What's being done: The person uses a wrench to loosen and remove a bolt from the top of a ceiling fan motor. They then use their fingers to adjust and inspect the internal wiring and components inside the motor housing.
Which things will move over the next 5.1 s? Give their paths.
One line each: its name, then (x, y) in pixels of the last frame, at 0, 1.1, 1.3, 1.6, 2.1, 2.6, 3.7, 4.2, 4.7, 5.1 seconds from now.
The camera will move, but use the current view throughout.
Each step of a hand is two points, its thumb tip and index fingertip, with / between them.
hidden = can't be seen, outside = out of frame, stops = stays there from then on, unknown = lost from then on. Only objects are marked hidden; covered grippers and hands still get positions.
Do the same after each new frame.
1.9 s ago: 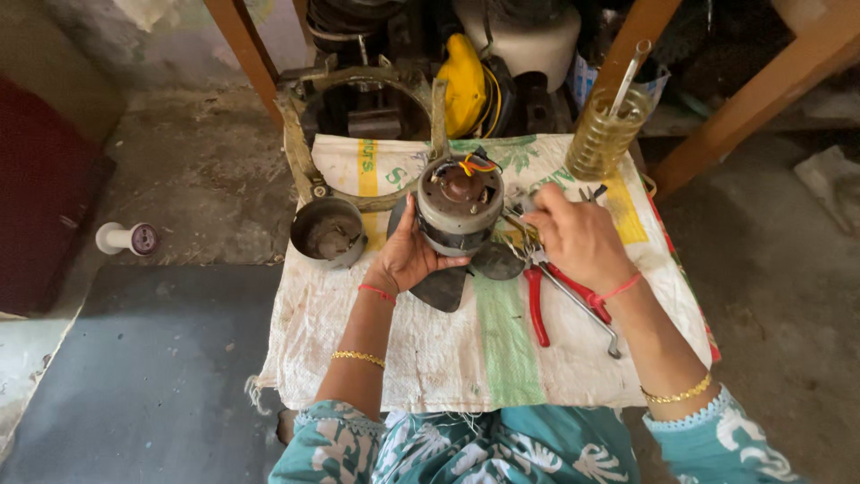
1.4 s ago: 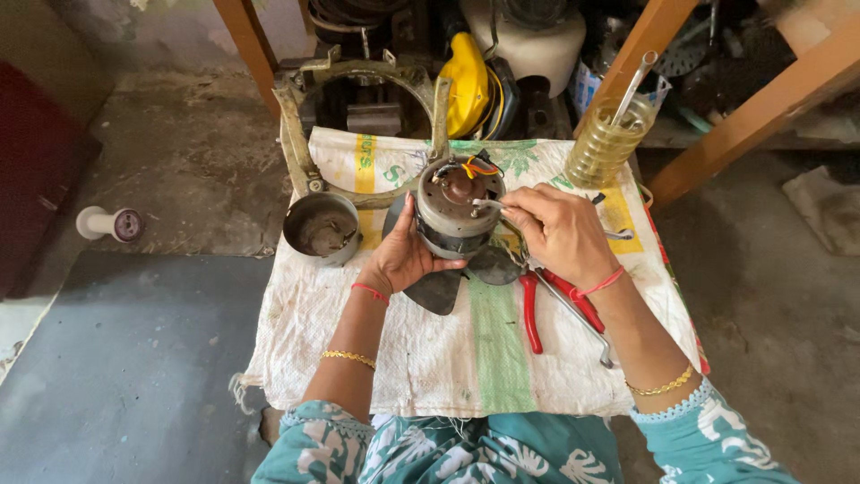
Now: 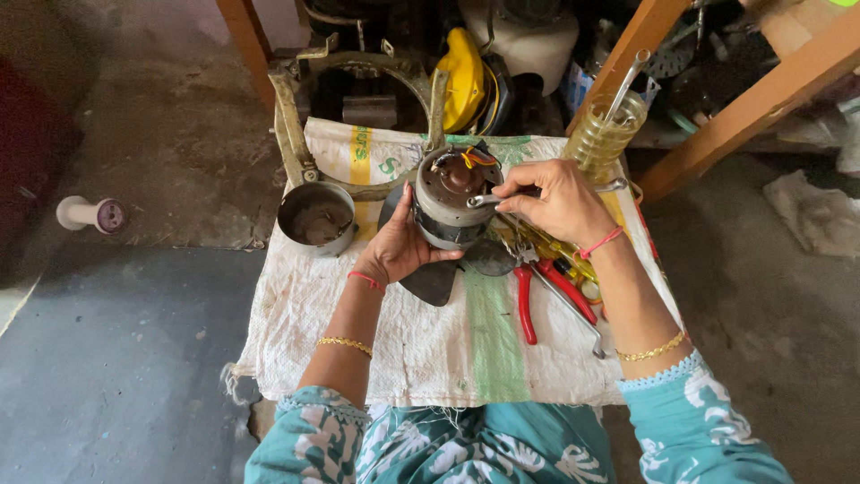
small silver ring wrench: (494, 199) (498, 193) (498, 196) (495, 196) (492, 194) (493, 203) (470, 136) (464, 139) (467, 144) (469, 152)
right hand: (501, 207)/(500, 195) (508, 203)/(508, 192) (508, 201)/(506, 190) (507, 200)/(500, 192) (501, 198)/(494, 185) (499, 207)/(503, 200) (481, 136)/(471, 129) (472, 139)/(465, 139) (473, 146)/(468, 144) (478, 158)/(476, 150)

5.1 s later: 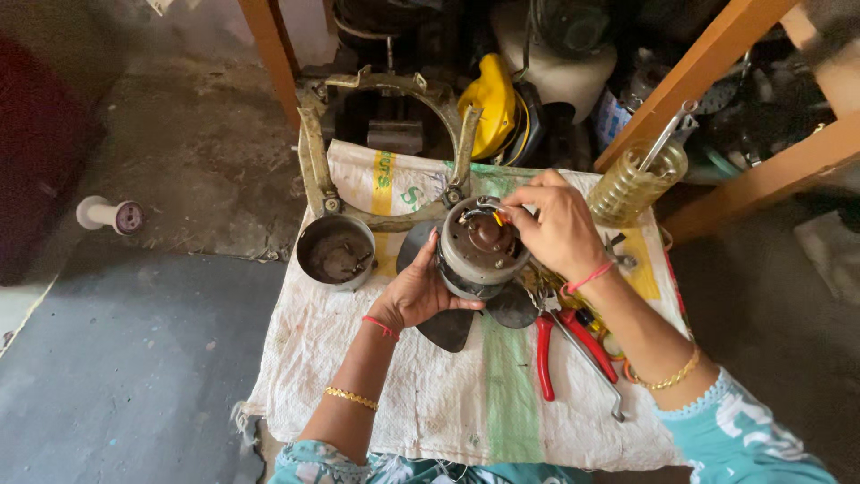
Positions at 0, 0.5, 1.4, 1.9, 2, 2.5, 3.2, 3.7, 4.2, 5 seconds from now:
small silver ring wrench: (500, 204) (503, 190) (502, 194) (507, 210) (505, 206) (505, 191) (493, 189) (491, 189) (495, 193) (513, 181)
right hand: (509, 211)/(507, 203) (509, 190)/(501, 183) (512, 194)/(511, 189) (510, 209)/(515, 207) (511, 206)/(517, 205) (510, 190)/(509, 181) (495, 188)/(497, 183) (490, 190)/(496, 182) (494, 195)/(508, 191) (522, 185)/(522, 185)

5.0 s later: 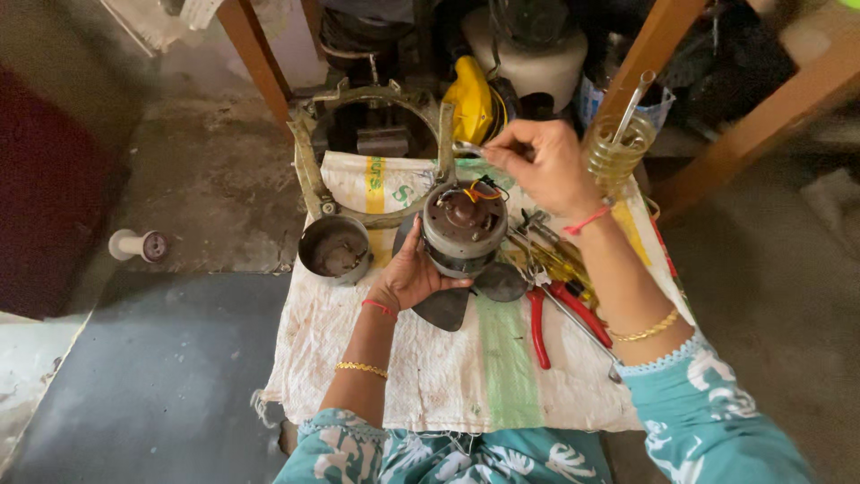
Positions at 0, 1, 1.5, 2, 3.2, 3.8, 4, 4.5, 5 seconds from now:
small silver ring wrench: (478, 151) (493, 226) (493, 230) (494, 237) (481, 176) (503, 175) (495, 168) (487, 170) (480, 167)
right hand: (486, 153)/(487, 154) (497, 226)/(498, 219) (498, 232)/(508, 222) (497, 240)/(519, 241) (480, 178)/(498, 171) (512, 186)/(506, 171) (509, 173)/(501, 162) (496, 167)/(497, 163) (484, 163)/(484, 158)

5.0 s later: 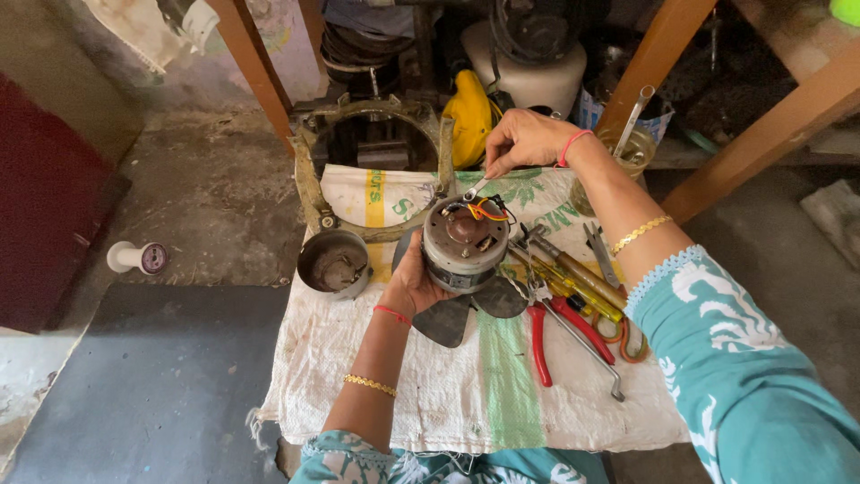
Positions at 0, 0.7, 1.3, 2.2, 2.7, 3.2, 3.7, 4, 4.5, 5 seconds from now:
small silver ring wrench: (481, 184) (490, 193) (501, 166) (491, 196) (489, 199) (491, 189) (491, 187) (491, 202) (496, 179) (535, 246)
left hand: (420, 224)/(465, 239) (420, 225)/(464, 239) (418, 225)/(463, 239) (421, 223)/(465, 237) (415, 225)/(461, 237) (419, 224)/(463, 236) (417, 224)/(462, 236) (416, 223)/(461, 236) (421, 224)/(465, 238) (409, 220)/(452, 225)
right hand: (485, 180)/(485, 175) (493, 193)/(512, 191) (518, 176)/(516, 170) (502, 195)/(514, 192) (498, 202)/(501, 199) (507, 188)/(506, 179) (498, 189)/(498, 183) (500, 208)/(509, 208) (515, 193)/(518, 187) (542, 258)/(544, 244)

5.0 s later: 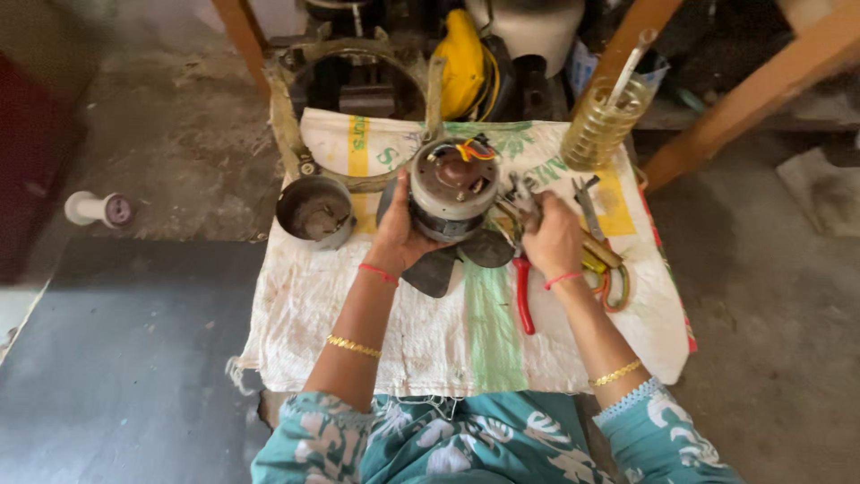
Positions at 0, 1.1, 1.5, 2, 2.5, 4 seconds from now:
grey fan motor with black blades: (453, 195) (472, 199) (472, 199) (472, 199) (489, 188) (465, 187)
small silver ring wrench: (525, 199) hidden hidden hidden (513, 221) (509, 151)
left hand: (397, 169)/(441, 177) (459, 165)/(438, 106) (463, 166)/(440, 103) (434, 149)/(425, 109) (501, 209)/(445, 115) (483, 208)/(467, 135)
right hand: (532, 210)/(535, 196) (437, 177)/(457, 98) (443, 179)/(460, 99) (535, 216)/(539, 213) (516, 227)/(523, 224) (521, 148)/(545, 152)

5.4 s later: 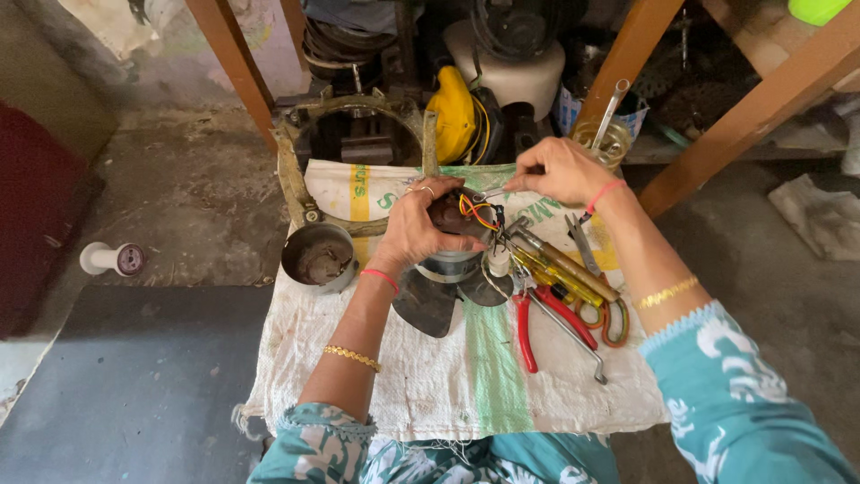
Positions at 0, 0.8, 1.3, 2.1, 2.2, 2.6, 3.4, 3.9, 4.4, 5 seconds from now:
small silver ring wrench: (501, 192) (510, 168) (497, 193) (490, 212) (492, 212) (475, 217) (446, 228) (451, 218) (506, 195) (504, 200)
left hand: (475, 248)/(456, 182) (476, 247)/(454, 184) (475, 248)/(454, 185) (475, 245)/(452, 181) (475, 248)/(452, 182) (472, 254)/(428, 171) (470, 251)/(430, 180) (468, 252)/(431, 183) (463, 257)/(439, 183) (463, 255)/(441, 180)
right hand: (509, 189)/(519, 184) (526, 188)/(532, 187) (511, 190)/(522, 186) (497, 222)/(508, 228) (501, 221)/(510, 226) (503, 224)/(498, 213) (470, 237)/(464, 230) (469, 233)/(464, 223) (522, 202)/(517, 195) (518, 202)/(516, 196)

